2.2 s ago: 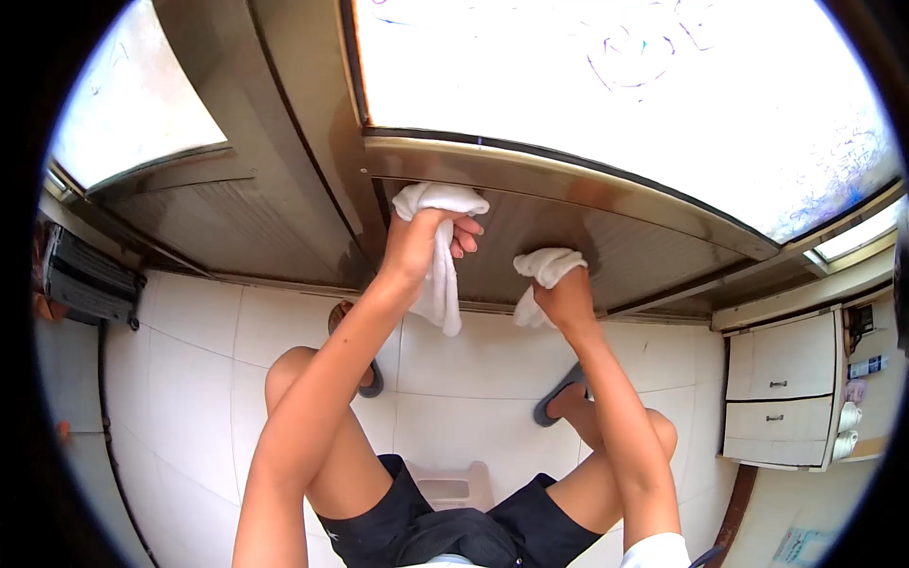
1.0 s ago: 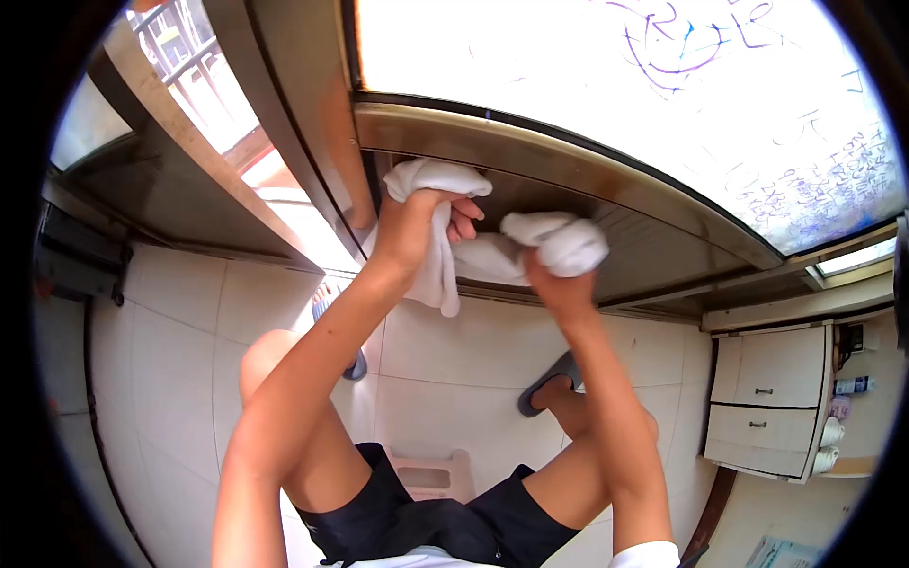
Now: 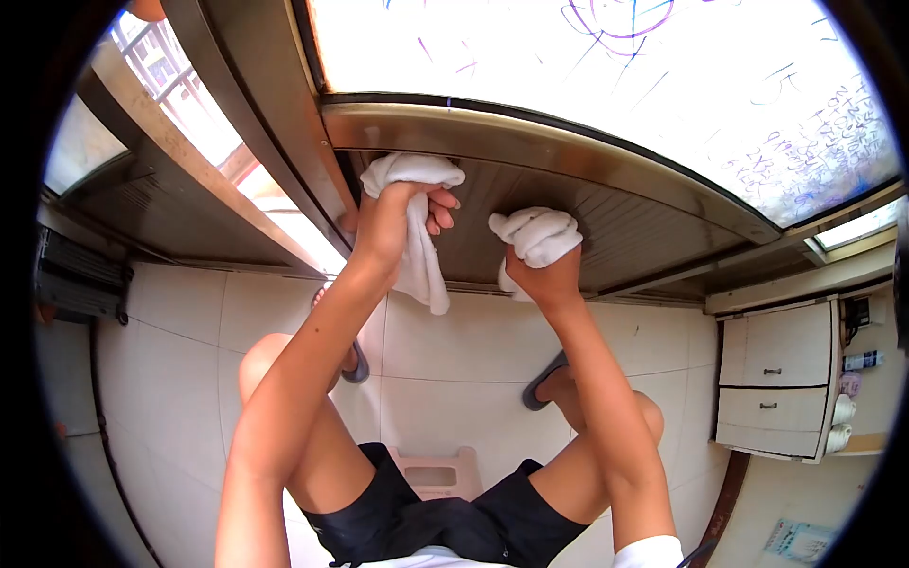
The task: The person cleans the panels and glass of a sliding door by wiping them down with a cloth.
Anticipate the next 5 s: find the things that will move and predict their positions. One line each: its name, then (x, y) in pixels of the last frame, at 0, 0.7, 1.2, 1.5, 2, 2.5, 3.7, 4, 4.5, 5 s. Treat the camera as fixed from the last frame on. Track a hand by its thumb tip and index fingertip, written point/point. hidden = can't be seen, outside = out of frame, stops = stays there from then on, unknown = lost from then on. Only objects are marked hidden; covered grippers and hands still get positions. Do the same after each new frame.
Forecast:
white cloth: (415, 202) (414, 198) (415, 197) (413, 196) (433, 202) (450, 205) (365, 210) (361, 209) (379, 198) (393, 210)
white cloth: (535, 237) (550, 227) (538, 245) (543, 240) (547, 233) (606, 255) (467, 247) (406, 235) (439, 203) (610, 254)
left hand: (427, 177)/(445, 186) (425, 177)/(445, 184) (425, 177)/(445, 184) (427, 178)/(445, 186) (449, 193)/(461, 195) (468, 207)/(476, 205) (366, 185)/(382, 185) (363, 193)/(372, 208) (375, 190)/(377, 209) (383, 173)/(392, 193)
right hand: (513, 237)/(517, 234) (522, 216)/(535, 212) (506, 236)/(528, 227) (510, 237)/(530, 230) (515, 232)/(518, 225) (598, 265)/(597, 249) (464, 261)/(456, 243) (402, 258)/(397, 242) (419, 222)/(421, 211) (596, 271)/(603, 251)

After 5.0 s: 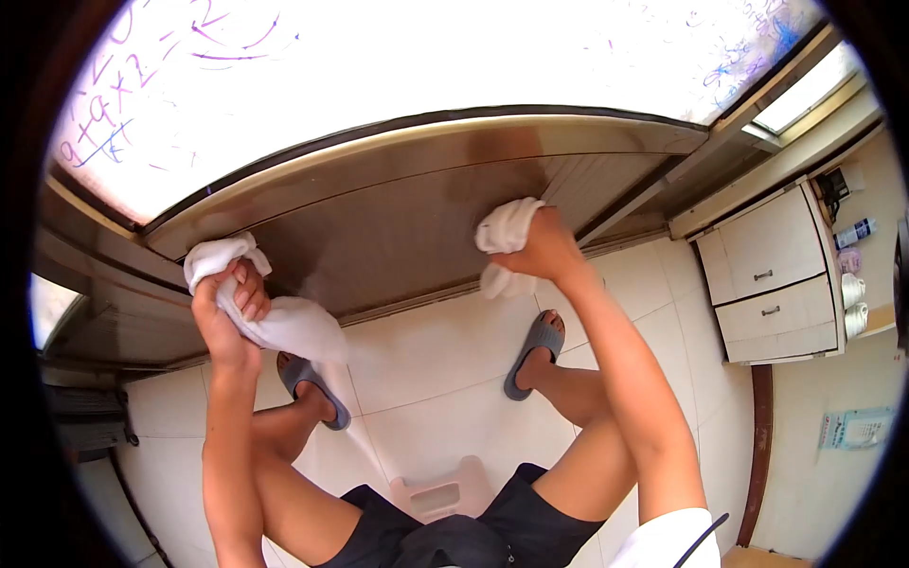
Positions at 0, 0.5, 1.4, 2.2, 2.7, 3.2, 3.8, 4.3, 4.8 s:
white cloth: (241, 291) (245, 289) (377, 259) (339, 251) (325, 240) (334, 262) (324, 262) (347, 267) (372, 264)
white cloth: (507, 231) (592, 223) (410, 241) (390, 236) (375, 224) (366, 242) (355, 245) (380, 249) (398, 247)
left hand: (221, 263)/(235, 277) (233, 259)/(249, 267) (390, 286)/(379, 269) (357, 285)/(343, 270) (339, 279)/(329, 266) (342, 284)/(330, 272) (333, 282)/(322, 273) (365, 283)/(351, 277) (381, 286)/(369, 269)
right hand: (498, 255)/(499, 230) (587, 223)/(596, 213) (405, 284)/(405, 266) (361, 281)/(368, 261) (339, 273)/(351, 254) (344, 282)/(347, 262) (338, 280)/(339, 262) (368, 283)/(372, 263) (387, 279)/(383, 256)

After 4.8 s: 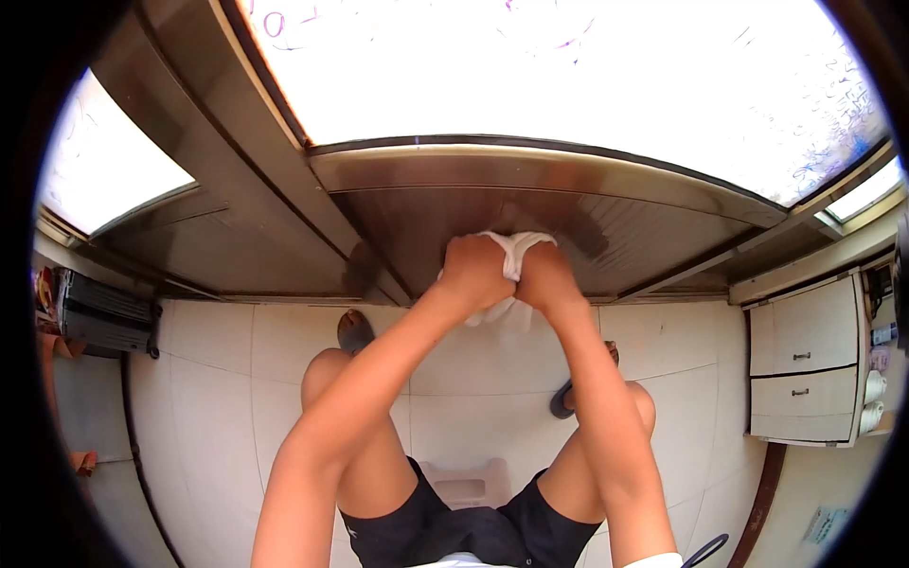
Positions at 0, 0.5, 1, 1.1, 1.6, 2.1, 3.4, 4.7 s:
white cloth: (504, 253) (509, 248) (510, 250) (515, 249) (517, 243) (507, 251) (498, 241) (390, 218)
white cloth: (530, 244) (537, 240) (537, 243) (538, 240) (553, 237) (539, 240) (531, 231) (651, 248)
left hand: (508, 274)/(499, 256) (520, 273)/(510, 256) (513, 274)/(505, 261) (512, 275)/(504, 260) (516, 269)/(516, 253) (505, 276)/(501, 262) (495, 274)/(491, 259) (399, 212)/(388, 213)
right hand: (512, 269)/(515, 249) (526, 267)/(527, 249) (519, 269)/(523, 250) (523, 273)/(525, 252) (516, 267)/(523, 244) (510, 276)/(519, 255) (501, 267)/(507, 246) (680, 234)/(676, 235)

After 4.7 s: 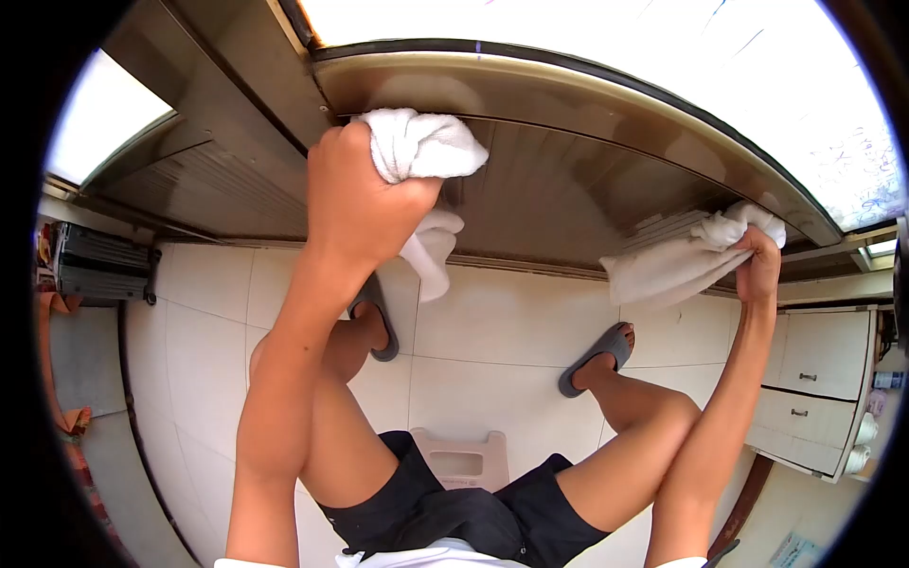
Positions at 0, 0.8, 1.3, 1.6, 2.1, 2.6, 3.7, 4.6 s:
white cloth: (422, 163) (581, 171) (591, 195) (566, 200) (458, 201) (398, 172) (634, 182) (443, 150)
white cloth: (710, 244) (655, 200) (710, 225) (734, 240) (761, 252) (762, 260) (703, 210) (640, 221)
left hand: (435, 157)/(418, 157) (606, 174)/(598, 167) (619, 184)/(620, 181) (593, 187)/(597, 175) (473, 162)/(488, 171) (404, 133)/(426, 132) (662, 211)/(671, 196) (457, 147)/(483, 151)
right hand: (743, 236)/(739, 236) (635, 201)/(637, 212) (712, 220)/(702, 223) (748, 229)/(740, 240) (787, 243)/(779, 247) (794, 248)/(793, 250) (669, 199)/(667, 210) (675, 207)/(659, 178)

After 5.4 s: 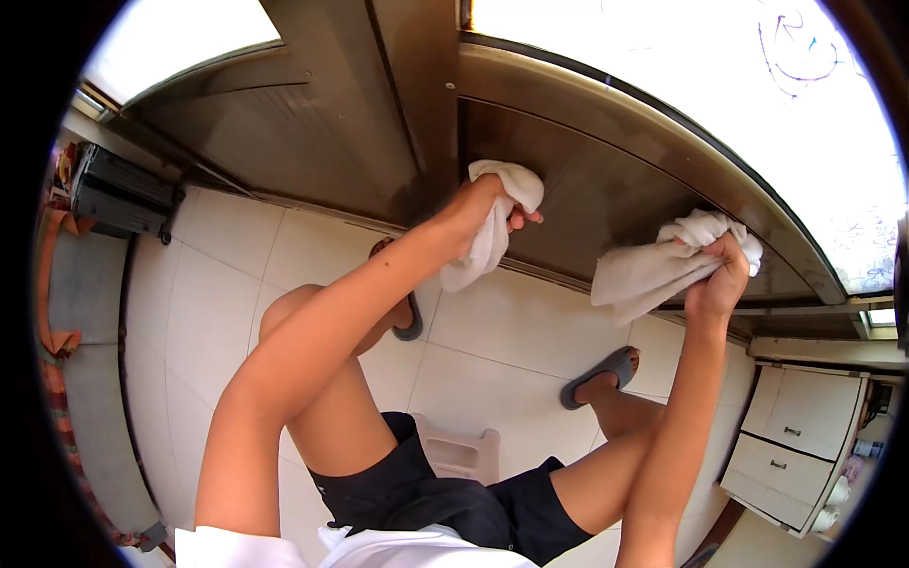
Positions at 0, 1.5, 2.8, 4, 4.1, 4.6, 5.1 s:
white cloth: (497, 210) (570, 206) (619, 194) (554, 183) (551, 194) (537, 196) (505, 188)
white cloth: (682, 251) (665, 227) (658, 236) (683, 262) (678, 262) (626, 231) (562, 201)
left hand: (512, 186)/(531, 197) (580, 207)/(594, 206) (630, 199)/(630, 216) (573, 184)/(583, 198) (573, 190)/(578, 207) (560, 194)/(566, 211) (525, 180)/(531, 200)
right hand: (712, 243)/(703, 219) (675, 227)/(670, 225) (621, 235)/(626, 239) (684, 257)/(686, 252) (676, 254)/(680, 248) (606, 239)/(608, 229) (517, 222)/(527, 211)

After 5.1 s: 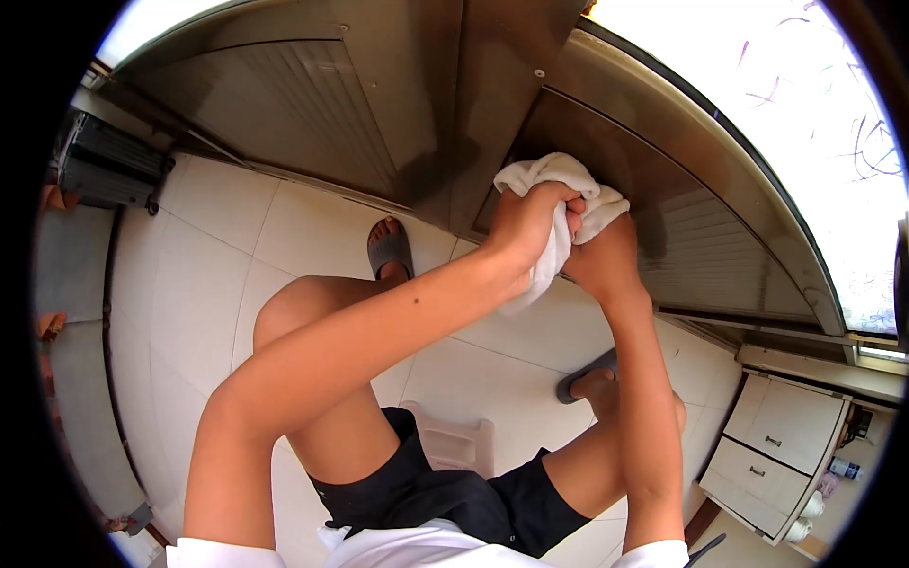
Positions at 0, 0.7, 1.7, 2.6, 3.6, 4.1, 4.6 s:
white cloth: (551, 192) (575, 234) (587, 445) (612, 346) (543, 333) (565, 294) (476, 427)
white cloth: (604, 210) (717, 320) (502, 306) (626, 285) (597, 346) (617, 304) hidden
left hand: (575, 187)/(578, 209) (603, 237)/(600, 243) (556, 459)/(561, 451) (573, 360)/(581, 348) (526, 356)/(534, 349) (532, 283)/(543, 272) (495, 413)/(496, 401)
right hand: (552, 226)/(565, 216) (720, 325)/(720, 327) (522, 347)/(521, 321) (643, 328)/(645, 316) (581, 385)/(583, 374) (621, 330)/(632, 323) (533, 413)/(530, 404)

